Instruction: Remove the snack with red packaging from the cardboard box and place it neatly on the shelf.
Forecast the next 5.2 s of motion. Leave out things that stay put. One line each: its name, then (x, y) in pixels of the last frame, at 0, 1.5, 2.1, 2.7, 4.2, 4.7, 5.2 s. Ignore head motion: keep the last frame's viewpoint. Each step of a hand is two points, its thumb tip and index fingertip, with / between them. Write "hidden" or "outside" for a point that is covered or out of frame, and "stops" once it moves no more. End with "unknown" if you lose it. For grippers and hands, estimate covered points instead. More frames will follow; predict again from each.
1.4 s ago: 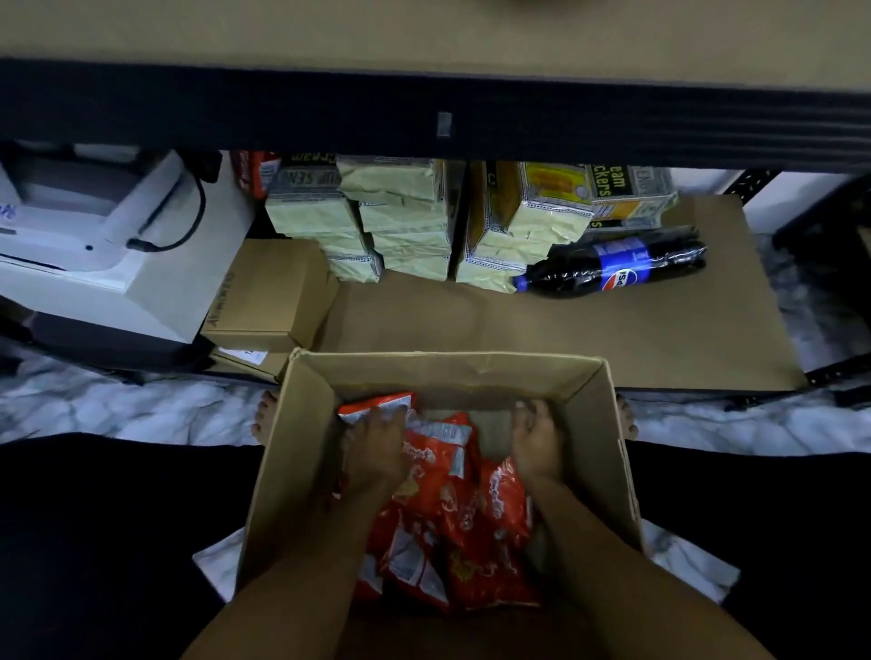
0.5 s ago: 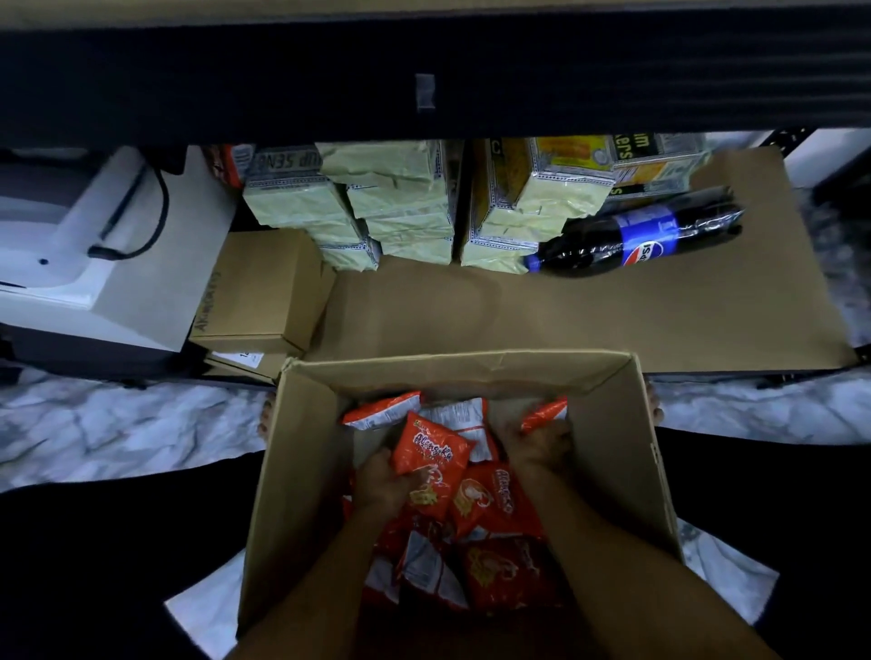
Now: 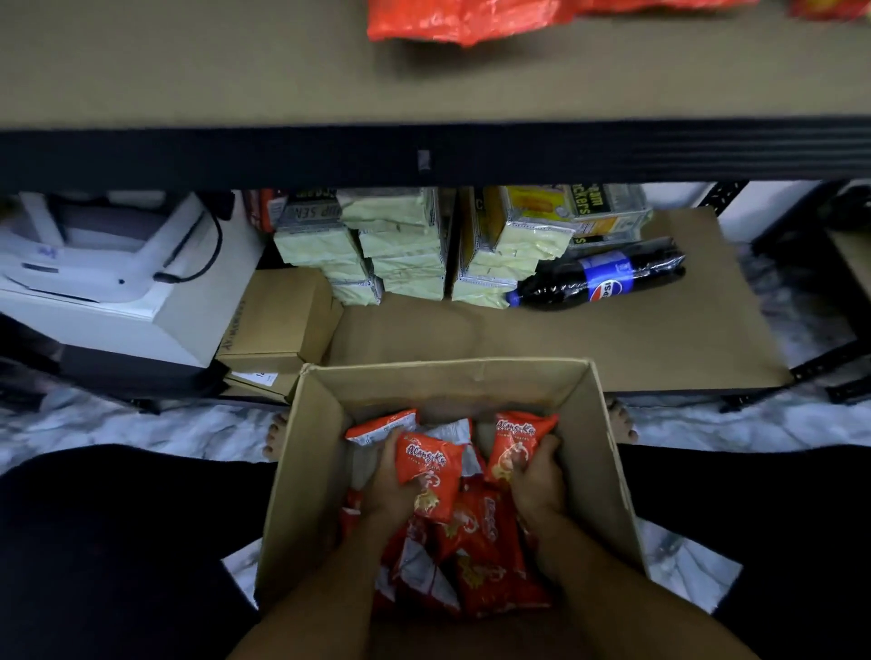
red prawn cracker packet: (429, 474) outside outside outside hidden hidden hidden
red prawn cracker packet: (517, 446) outside outside outside hidden hidden hidden
red prawn cracker packet: hidden hidden hidden hidden (433, 450) (439, 442) (445, 436)
left hand: (426, 481)/(402, 431) outside outside outside (401, 466)/(407, 451) unknown
right hand: (514, 457)/(545, 439) outside outside outside unknown

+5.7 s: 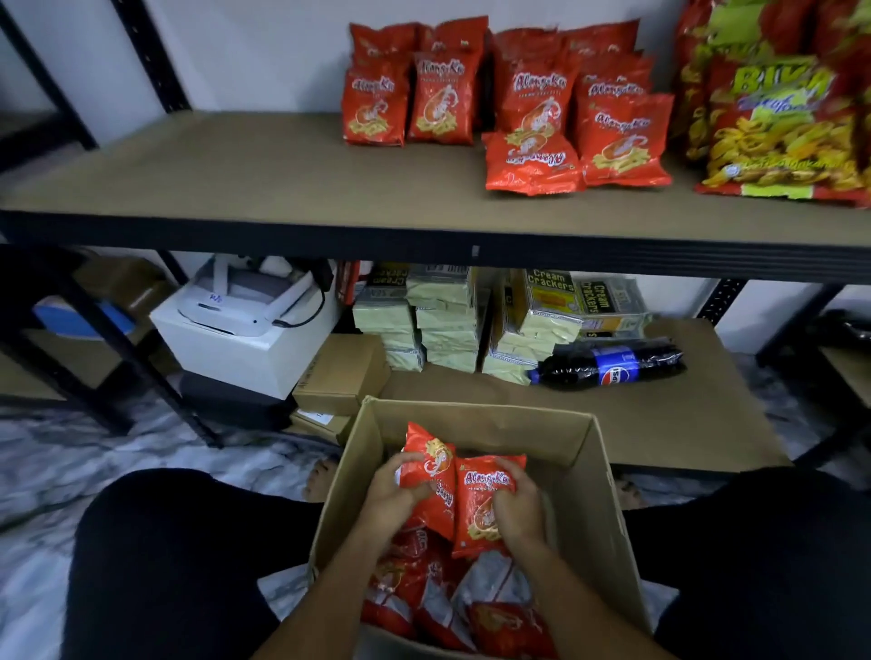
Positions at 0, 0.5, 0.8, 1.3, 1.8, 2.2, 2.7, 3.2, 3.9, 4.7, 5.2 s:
red prawn cracker packet: (427, 479) (372, 442) (208, 252) (253, 132) (268, 49) (330, 26) (354, 55) (354, 54) (284, 11) stops
red prawn cracker packet: (486, 504) (462, 463) (423, 349) (374, 121) (377, 54) (410, 17) (417, 23) (413, 29) outside stops
red prawn cracker packet: hidden hidden hidden hidden hidden hidden hidden hidden hidden (410, 469) (419, 490)
left hand: (436, 494)/(430, 464) (403, 421)/(353, 371) (258, 221)/(228, 182) (304, 147)/(255, 56) (271, 80)/(241, 41) (318, 56)/(315, 24) (337, 39)/outside (326, 18)/(297, 8) (327, 150)/(326, 140) (415, 518)/(414, 504) unknown
right hand: (499, 501)/(487, 464) (487, 434)/(483, 382) (461, 324)/(450, 245) (398, 169)/(406, 41) (393, 116)/(409, 33) (419, 60)/outside (428, 53)/outside (422, 52)/(442, 8) (402, 168)/(397, 150) (504, 518)/(508, 516) (488, 496)/(487, 491)

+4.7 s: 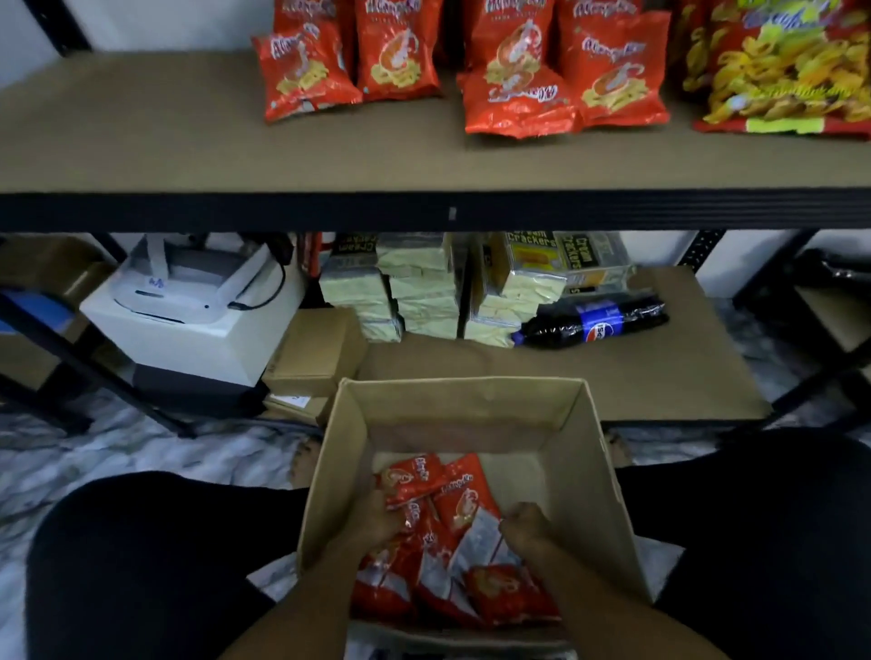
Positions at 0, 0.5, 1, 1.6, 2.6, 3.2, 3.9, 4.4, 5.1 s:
red prawn cracker packet: (412, 479) (421, 501) (428, 518) (428, 503) (305, 198) (324, 119) (336, 105) (339, 99) (281, 78)
red prawn cracker packet: (464, 493) (471, 485) (464, 499) (477, 497) (401, 180) (389, 103) (398, 96) (405, 82) (373, 22)
right hand: (505, 522)/(508, 521) (488, 504)/(486, 500) (468, 524)/(484, 496) (497, 525)/(481, 478) (405, 194)/(420, 158) (408, 132)/(406, 107) (417, 122)/(430, 96) (419, 108)/(436, 72) (407, 264)/(387, 221)

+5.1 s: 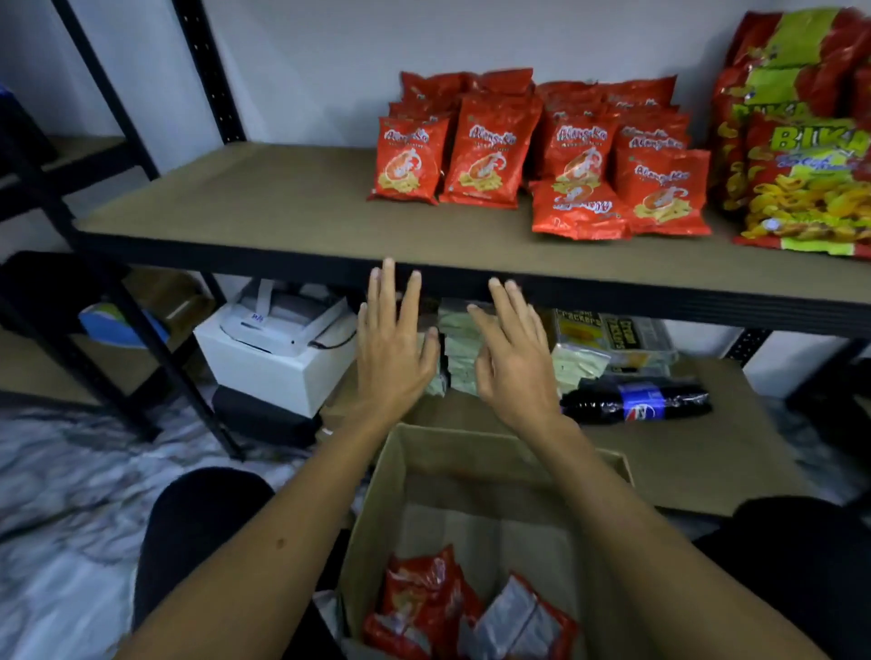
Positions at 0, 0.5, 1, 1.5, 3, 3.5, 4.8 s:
red prawn cracker packet: (422, 574) (452, 588) (471, 596) (459, 592) (468, 592) (449, 597) (476, 537)
red prawn cracker packet: (517, 622) outside outside (525, 615) (521, 608) (512, 596) (545, 554)
right hand: (489, 351)/(475, 309) (551, 645)/(554, 645) (520, 658)/outside (529, 614)/(518, 626) (538, 630)/(558, 621) (531, 616)/(535, 639) (528, 547)/(546, 526)

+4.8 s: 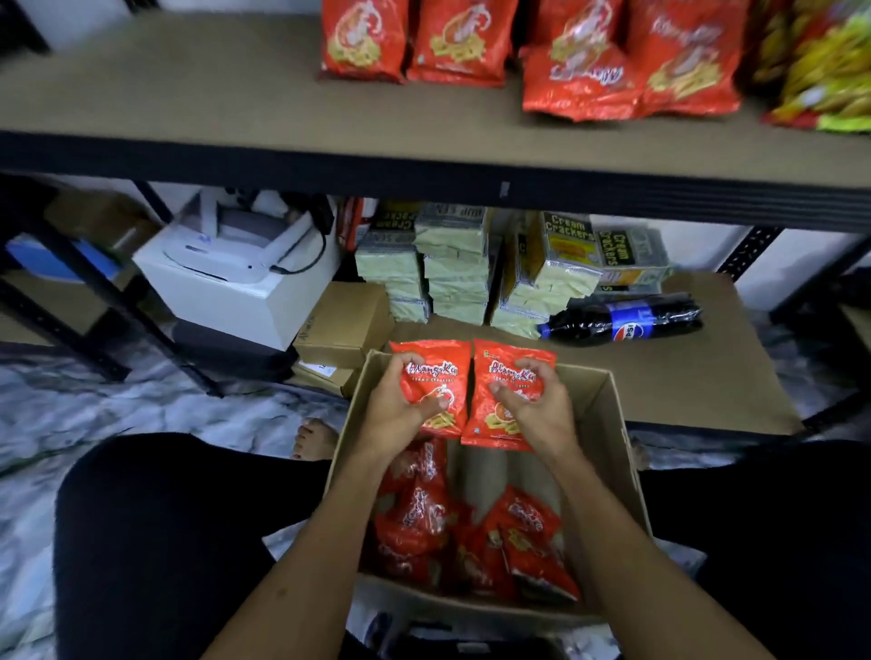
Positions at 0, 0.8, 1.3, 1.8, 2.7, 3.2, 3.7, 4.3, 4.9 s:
red prawn cracker packet: (431, 386) (309, 15) outside (360, 14) stops
red prawn cracker packet: (506, 395) outside outside (476, 36) stops
red prawn cracker packet: (419, 463) (419, 463) (419, 463) (419, 463) (419, 463) (430, 405) (434, 387) (434, 407) hidden
red prawn cracker packet: (521, 517) hidden hidden hidden hidden (513, 492) (510, 460) (490, 432) (470, 308)
left hand: (449, 405)/(429, 367) (342, 30)/outside outside outside (410, 390)/(422, 353) unknown
right hand: (490, 388)/(509, 367) (399, 1)/outside outside outside unknown

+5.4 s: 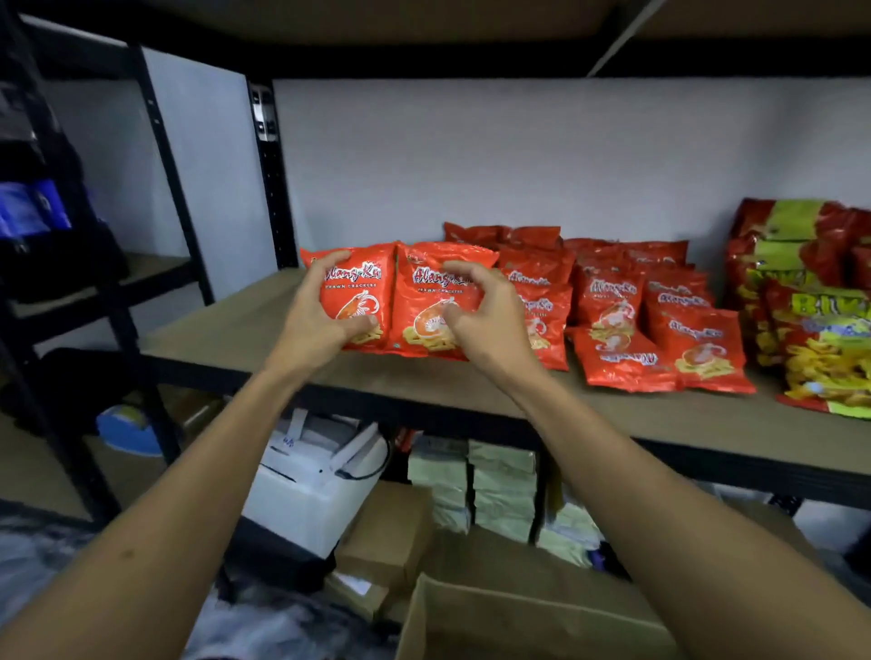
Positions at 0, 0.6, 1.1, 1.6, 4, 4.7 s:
red prawn cracker packet: (354, 295) (322, 229) (347, 204) (355, 209) hidden hidden
red prawn cracker packet: (438, 298) (391, 200) (392, 198) (397, 212) hidden hidden
red prawn cracker packet: hidden hidden hidden hidden outside (496, 625)
red prawn cracker packet: hidden hidden hidden hidden outside (556, 612)
left hand: (380, 323)/(352, 256) (339, 252)/(322, 208) (358, 221)/(349, 182) (361, 224)/(343, 190) outside/(439, 644) (506, 635)/(492, 570)
right hand: (446, 311)/(439, 268) (399, 198)/(393, 196) (397, 201)/(387, 175) (403, 200)/(406, 192) outside (559, 659)/(553, 604)

